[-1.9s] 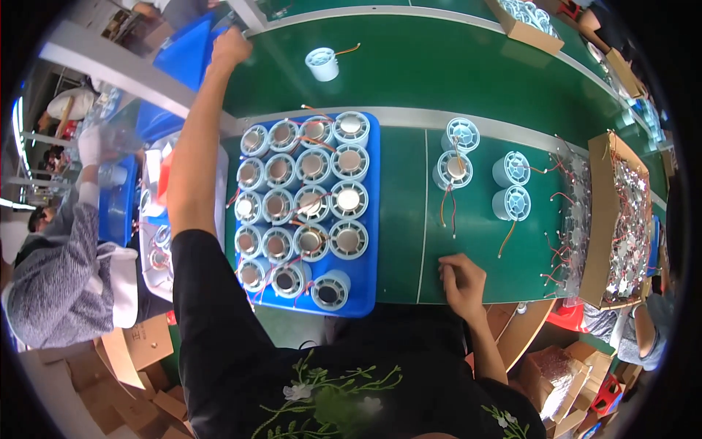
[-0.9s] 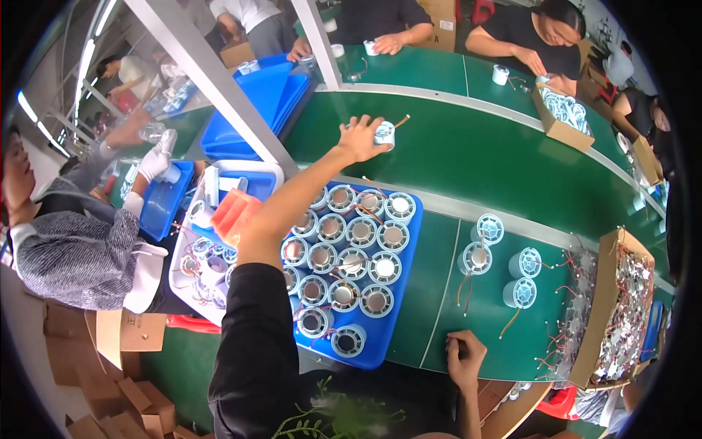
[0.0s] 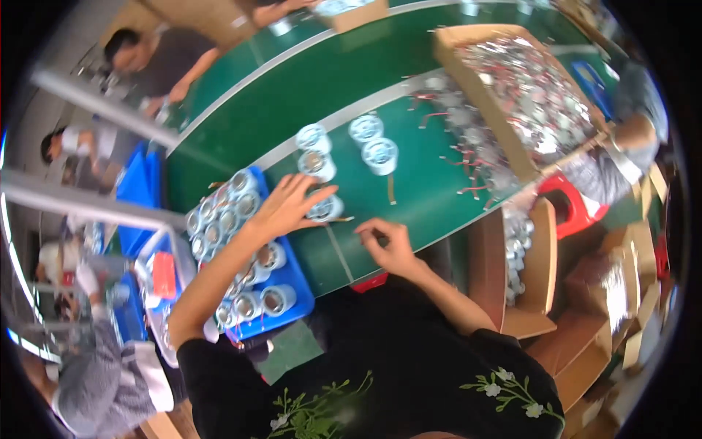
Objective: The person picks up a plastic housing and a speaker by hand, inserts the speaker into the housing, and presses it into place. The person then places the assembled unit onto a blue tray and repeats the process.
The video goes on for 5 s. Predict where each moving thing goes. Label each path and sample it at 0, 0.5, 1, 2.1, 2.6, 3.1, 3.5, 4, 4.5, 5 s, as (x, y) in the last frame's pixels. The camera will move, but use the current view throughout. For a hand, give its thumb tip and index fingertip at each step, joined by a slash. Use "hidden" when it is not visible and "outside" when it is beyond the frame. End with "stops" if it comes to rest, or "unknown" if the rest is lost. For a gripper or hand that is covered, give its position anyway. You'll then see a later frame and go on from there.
light blue plastic housing: (325, 205) (321, 200) (321, 222) (352, 233) (349, 243) (352, 243) (341, 247) stops
round silver speaker with wires: hidden hidden hidden (386, 230) (405, 239) (391, 241) (409, 246) (379, 250) (373, 253) (366, 239)
left hand: (320, 222)/(335, 188) (305, 234)/(316, 202) (321, 247)/(326, 224) (349, 246)/(347, 233) (342, 246)/(340, 240) (338, 249)/(338, 247) (329, 262)/(320, 244) (353, 258)/(355, 242) (355, 259)/(358, 251) (347, 253)/(348, 247)
right hand: (364, 233)/(358, 232) (559, 145)/(559, 131) (526, 75)/(525, 48) (369, 245)/(365, 223) (387, 261)/(367, 224) (372, 253)/(355, 216) (411, 268)/(383, 218) (389, 264)/(361, 241) (387, 264)/(359, 251) (368, 252)/(355, 229)

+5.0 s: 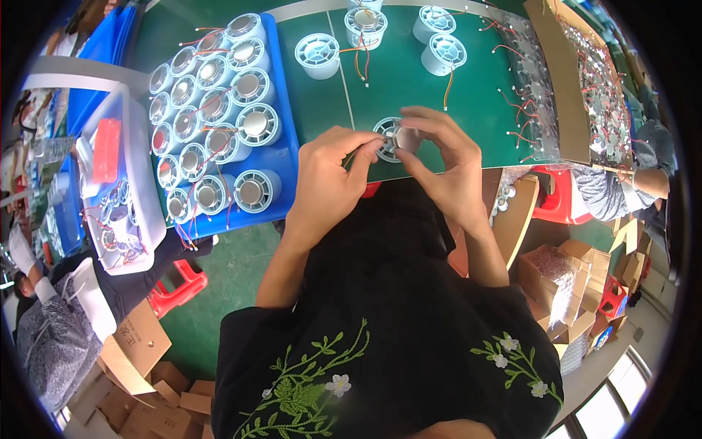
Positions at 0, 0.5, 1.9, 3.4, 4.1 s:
light blue plastic housing: (391, 139) (391, 141) (398, 146) (407, 145) (304, 159)
round silver speaker with wires: (407, 139) (394, 140) (402, 146) (409, 144) (311, 156)
left hand: (376, 148)/(379, 142) (363, 142)/(362, 141) (372, 148)/(362, 152) (405, 171)/(397, 129) (288, 203)/(264, 164)
right hand: (402, 155)/(400, 122) (395, 154)/(388, 128) (400, 159)/(398, 135) (410, 145)/(412, 132) (326, 187)/(300, 130)

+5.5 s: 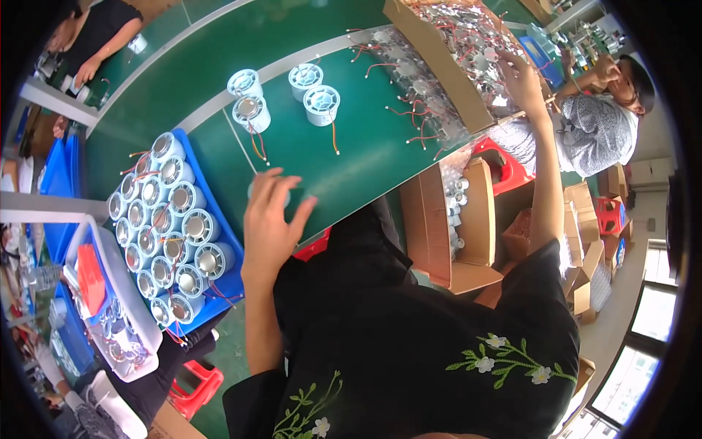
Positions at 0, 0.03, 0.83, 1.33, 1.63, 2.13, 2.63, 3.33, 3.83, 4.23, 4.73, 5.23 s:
light blue plastic housing: (270, 193) (276, 198) (297, 199) (285, 202) (285, 202) (285, 202) (286, 202) (292, 206) (294, 203) stops
round silver speaker with wires: hidden hidden hidden (427, 136) (329, 225) (310, 230) (292, 195) (297, 203) stops
left hand: (308, 203)/(296, 179) (310, 205)/(298, 182) (288, 227)/(279, 218) (281, 245)/(261, 226) (333, 246)/(319, 211) (306, 245)/(304, 220) (281, 226)/(278, 221) (283, 226)/(281, 226) (313, 225)/(283, 195) (312, 222)/(286, 192) (311, 216)/(284, 189) (314, 206)/(290, 184)
right hand: (499, 59)/(500, 52) (495, 59)/(496, 51) (497, 48)/(504, 41) (437, 133)/(432, 118) (338, 227)/(332, 227) (331, 244)/(306, 227) (307, 201)/(282, 183) (311, 211)/(283, 198) (314, 210)/(289, 200) (310, 210)/(291, 196) (304, 196)/(289, 170) (300, 197)/(300, 192)

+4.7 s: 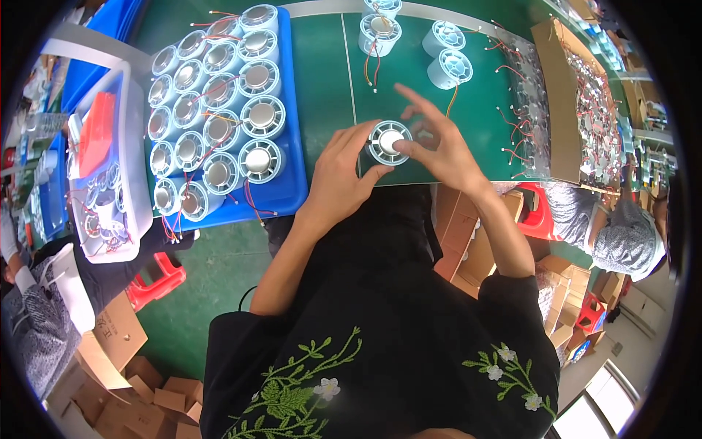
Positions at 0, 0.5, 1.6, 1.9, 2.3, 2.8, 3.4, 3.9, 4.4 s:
light blue plastic housing: (389, 143) (389, 145) (275, 201) (260, 194) (244, 200) (242, 196) (245, 178) stops
light blue plastic housing: (380, 34) (380, 34) (380, 34) (380, 34) (380, 34) (380, 34) (380, 34) (380, 34) (372, 66)
light blue plastic housing: (443, 38) (443, 38) (443, 38) (443, 38) (443, 38) (443, 38) (443, 38) (443, 38) (400, 38)
light blue plastic housing: (449, 69) (449, 69) (449, 69) (449, 69) (449, 69) (449, 69) (449, 69) (449, 69) (421, 71)
light blue plastic housing: hidden hidden hidden hidden hidden (491, 56) (484, 71) (479, 74) (446, 81)
light blue plastic housing: hidden hidden hidden hidden hidden (472, 20) (472, 20) (475, 36) (435, 38)
round silver speaker with wires: (391, 142) (391, 144) (276, 200) (260, 192) (243, 194) (240, 195) (242, 178) stops
round silver speaker with wires: (382, 25) (382, 25) (382, 25) (382, 25) (382, 25) (382, 25) (382, 25) (382, 25) (376, 61)
left hand: (390, 166)/(378, 125) (400, 158)/(383, 123) (252, 178)/(260, 159) (231, 170)/(239, 153) (234, 213)/(223, 188) (261, 209)/(235, 191) (328, 229)/(318, 220) (405, 108)/(414, 85) (379, 83)/(382, 51)
right hand: (396, 143)/(393, 109) (393, 142)/(390, 136) (286, 224)/(276, 172) (271, 216)/(265, 173) (266, 214)/(252, 190) (280, 212)/(256, 200) (489, 42)/(498, 20) (466, 40)/(470, 24) (430, 48)/(431, 30)

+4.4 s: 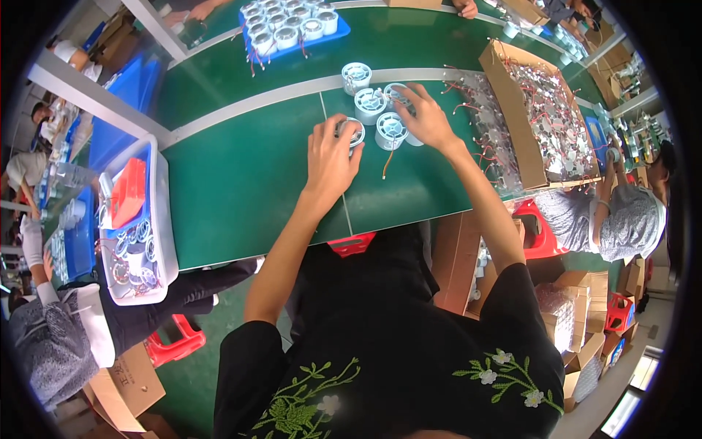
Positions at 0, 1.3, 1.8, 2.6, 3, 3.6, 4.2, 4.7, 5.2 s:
light blue plastic housing: (349, 134) (330, 190) (331, 185) (336, 192) (335, 199) stops
light blue plastic housing: (370, 104) (338, 115) stops
light blue plastic housing: (391, 130) (363, 138) stops
light blue plastic housing: (415, 133) (394, 132) stops
light blue plastic housing: (397, 98) (369, 105) stops
round silver speaker with wires: (350, 130) (332, 190) (343, 196) (337, 189) (334, 196) stops
left hand: (358, 147)/(355, 120) (340, 209)/(315, 172) (331, 216)/(317, 180) (326, 211)/(322, 210) (319, 208)/(315, 207) (316, 211)/(315, 209) (314, 209)/(314, 207) (310, 206)/(303, 199) (340, 197)/(331, 184)
right hand: (396, 107)/(395, 90) (336, 202)/(330, 176) (342, 216)/(328, 179) (350, 197)/(330, 183) (344, 205)/(327, 189) (341, 207)/(324, 190) (337, 208)/(322, 190) (338, 201)/(327, 184) (337, 193)/(341, 190)

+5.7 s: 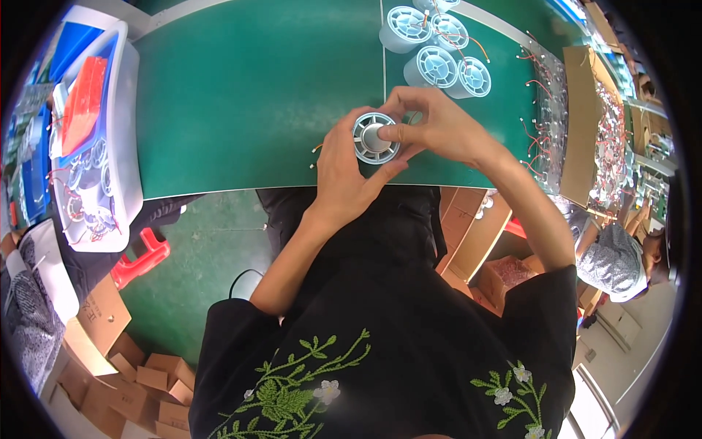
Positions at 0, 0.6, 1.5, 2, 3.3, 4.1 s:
light blue plastic housing: (376, 138) (382, 143) (380, 142) (371, 141) hidden (350, 145)
round silver speaker with wires: (376, 137) (384, 143) (380, 141) (371, 139) hidden (348, 146)
blue plastic tray: hidden hidden hidden hidden (293, 29) (246, 28)
left hand: (396, 154)/(371, 115) (397, 163)/(377, 114) (394, 145)/(382, 112) (382, 158)/(366, 135) (427, 89)/(417, 33) (231, 68)/(210, 34)
right hand: (379, 132)/(383, 123) (394, 144)/(392, 134) (390, 138)/(393, 126) (363, 164)/(388, 110) (336, 157)/(359, 121) (339, 161)/(365, 118)

